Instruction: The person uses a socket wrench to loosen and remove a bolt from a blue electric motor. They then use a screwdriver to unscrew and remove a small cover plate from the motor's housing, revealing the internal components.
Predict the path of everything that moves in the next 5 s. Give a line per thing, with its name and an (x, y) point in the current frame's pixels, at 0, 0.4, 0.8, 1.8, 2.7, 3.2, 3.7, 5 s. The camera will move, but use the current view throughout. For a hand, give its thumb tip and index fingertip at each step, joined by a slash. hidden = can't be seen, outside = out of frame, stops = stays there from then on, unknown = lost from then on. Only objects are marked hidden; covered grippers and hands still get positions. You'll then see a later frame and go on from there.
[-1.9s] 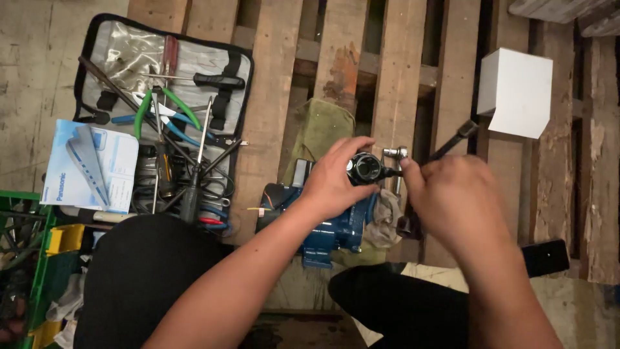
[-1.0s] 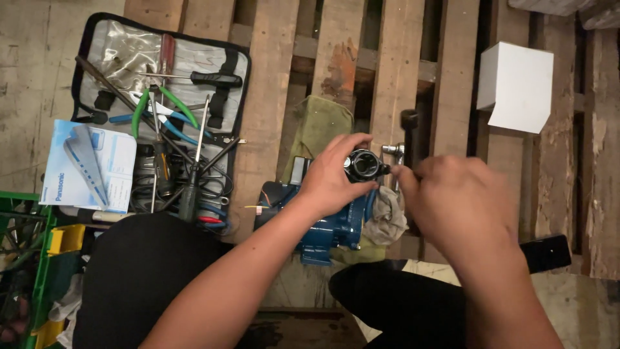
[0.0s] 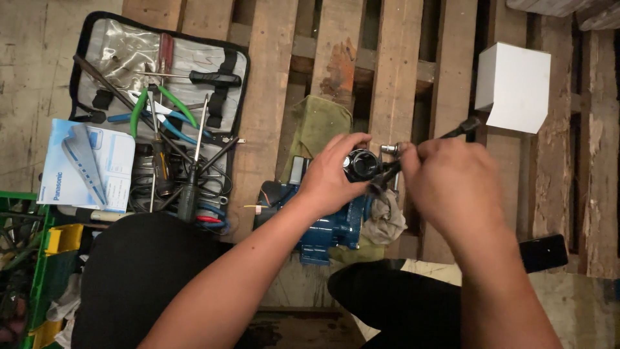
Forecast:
black Y-shaped socket wrench: (417, 157) (423, 165) (427, 163) (379, 153) (370, 153) (363, 153) (372, 159) (380, 156)
left hand: (371, 184)/(371, 138) (375, 184)/(370, 138) (374, 184)/(371, 137) (346, 174)/(345, 150) (347, 179)/(345, 146) (350, 167)/(350, 155) (353, 166)/(359, 152) (356, 162)/(358, 151)
right hand: (405, 146)/(421, 177) (414, 179)/(419, 163) (405, 152)/(430, 191) (363, 156)/(368, 154) (352, 166)/(344, 132) (356, 157)/(371, 151) (424, 137)/(397, 115) (370, 157)/(365, 138)

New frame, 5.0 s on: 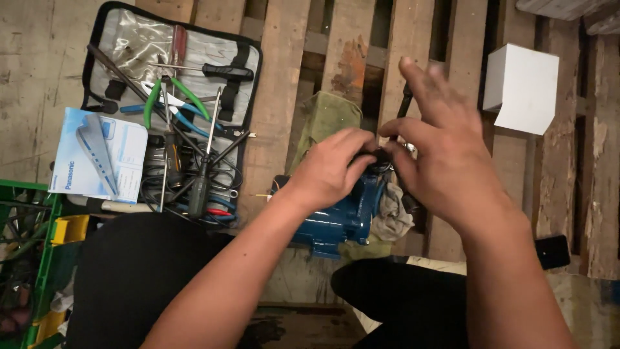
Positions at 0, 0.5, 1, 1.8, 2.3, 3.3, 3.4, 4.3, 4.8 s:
black Y-shaped socket wrench: (397, 150) (397, 150) (395, 150) (390, 150) (390, 146) (388, 146) (387, 151) (377, 139) (386, 150)
left hand: (371, 157)/(373, 146) (368, 160)/(369, 150) (363, 166)/(370, 146) (363, 161)/(360, 164) (367, 157)/(372, 146) (352, 172)/(374, 150) (372, 158)/(374, 145) (373, 165)/(373, 148) (370, 158)/(374, 148)
right hand: (387, 152)/(383, 132) (395, 110)/(393, 108) (410, 91)/(426, 132) (363, 151)/(383, 151) (388, 125)/(404, 135) (373, 163)/(384, 126) (368, 160)/(388, 157) (372, 145)/(391, 164) (417, 132)/(406, 91)

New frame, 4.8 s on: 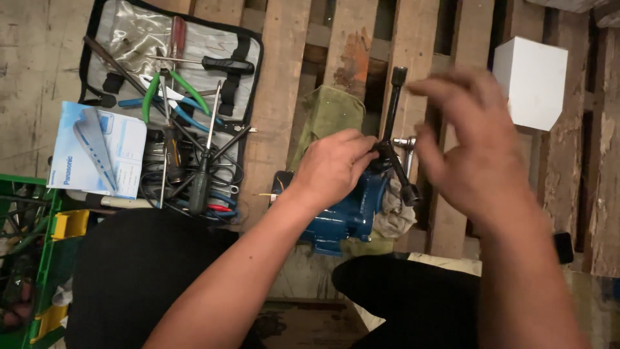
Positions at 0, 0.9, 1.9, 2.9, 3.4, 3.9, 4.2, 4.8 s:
black Y-shaped socket wrench: (388, 145) (378, 137) (386, 137) (399, 157) (392, 155) (391, 140) (396, 139) (406, 136)
blue electric pump motor: (330, 203) (323, 200) (318, 203) stops
left hand: (373, 153)/(377, 143) (375, 179)/(361, 145) (376, 176)/(366, 138) (361, 158)/(361, 139) (371, 173)/(362, 145) (370, 167)/(364, 151) (368, 174)/(359, 143) (372, 177)/(361, 144)
right hand: (422, 127)/(412, 84) (364, 142)/(399, 158) (375, 152)/(382, 155) (409, 143)/(345, 144) (348, 142)/(390, 118) (362, 142)/(381, 153) (367, 140)/(374, 134) (376, 133)/(384, 132)

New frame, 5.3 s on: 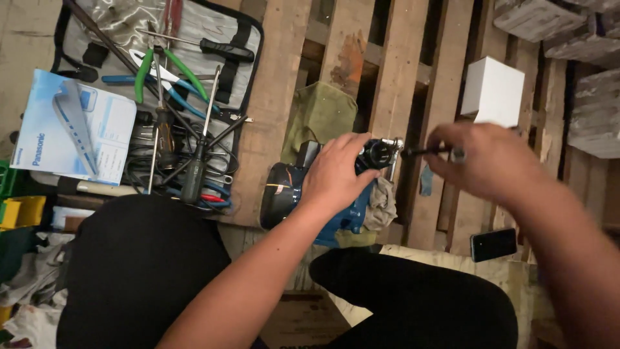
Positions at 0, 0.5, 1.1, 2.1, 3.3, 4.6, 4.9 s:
black Y-shaped socket wrench: (450, 149) (443, 161) (433, 151) (428, 145) (440, 160) (466, 158) (425, 143)
left hand: (377, 170)/(370, 135) (378, 171)/(371, 137) (378, 173)/(367, 140) (403, 164)/(404, 156) (393, 170)/(397, 144) (378, 173)/(364, 117) (372, 176)/(364, 139)
right hand: (432, 163)/(431, 153) (427, 174)/(412, 169) (408, 144)/(421, 158) (412, 144)/(426, 167) (404, 158)/(430, 150) (436, 165)/(428, 148) (390, 147)/(401, 147)

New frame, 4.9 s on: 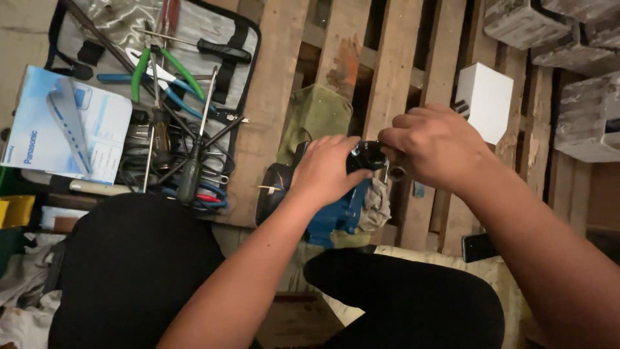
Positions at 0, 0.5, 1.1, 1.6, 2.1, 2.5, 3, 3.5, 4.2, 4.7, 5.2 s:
black Y-shaped socket wrench: (418, 145) (402, 153) (401, 148) (447, 134) (439, 161) (436, 161) (433, 158) (458, 147) (400, 147) (401, 146) (447, 160)
left hand: (367, 177)/(359, 142) (366, 174)/(357, 141) (367, 175)/(355, 145) (373, 170)/(361, 130) (370, 176)/(368, 140) (371, 172)/(367, 139) (371, 170)/(357, 140) (373, 172)/(356, 140) (372, 174)/(358, 159) (369, 180)/(354, 147) (370, 178)/(363, 139)
right hand: (385, 149)/(395, 150) (368, 159)/(386, 156) (370, 135)/(383, 152) (400, 145)/(411, 134) (402, 165)/(415, 166) (419, 180)/(400, 163) (402, 141)/(414, 160) (413, 148)/(422, 144) (378, 142)/(384, 150) (369, 150)/(385, 149) (419, 168)/(432, 162)

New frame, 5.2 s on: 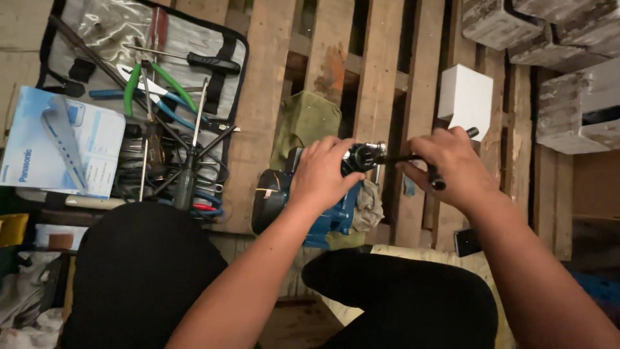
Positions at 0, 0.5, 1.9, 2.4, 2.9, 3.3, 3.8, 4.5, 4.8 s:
black Y-shaped socket wrench: (431, 158) (421, 156) (435, 193) (414, 196) (418, 197) (420, 194) (424, 188) stops
blue electric pump motor: (308, 197) (307, 197) (326, 198) (335, 199) (330, 199) (330, 200) (320, 204) (321, 197) (322, 195)
left hand: (360, 178)/(351, 142) (359, 178)/(350, 142) (355, 170)/(360, 143) (356, 168)/(363, 145) (355, 167)/(361, 144) (354, 182)/(348, 144) (302, 235)/(305, 200) (284, 182)/(281, 180) (274, 166)/(271, 166)
right hand: (405, 167)/(416, 160) (389, 159)/(401, 160) (438, 206)/(433, 194) (419, 208)/(413, 202) (423, 206)/(427, 194) (408, 184)/(404, 162) (357, 177)/(359, 161) (365, 170)/(366, 157) (359, 170)/(364, 131)

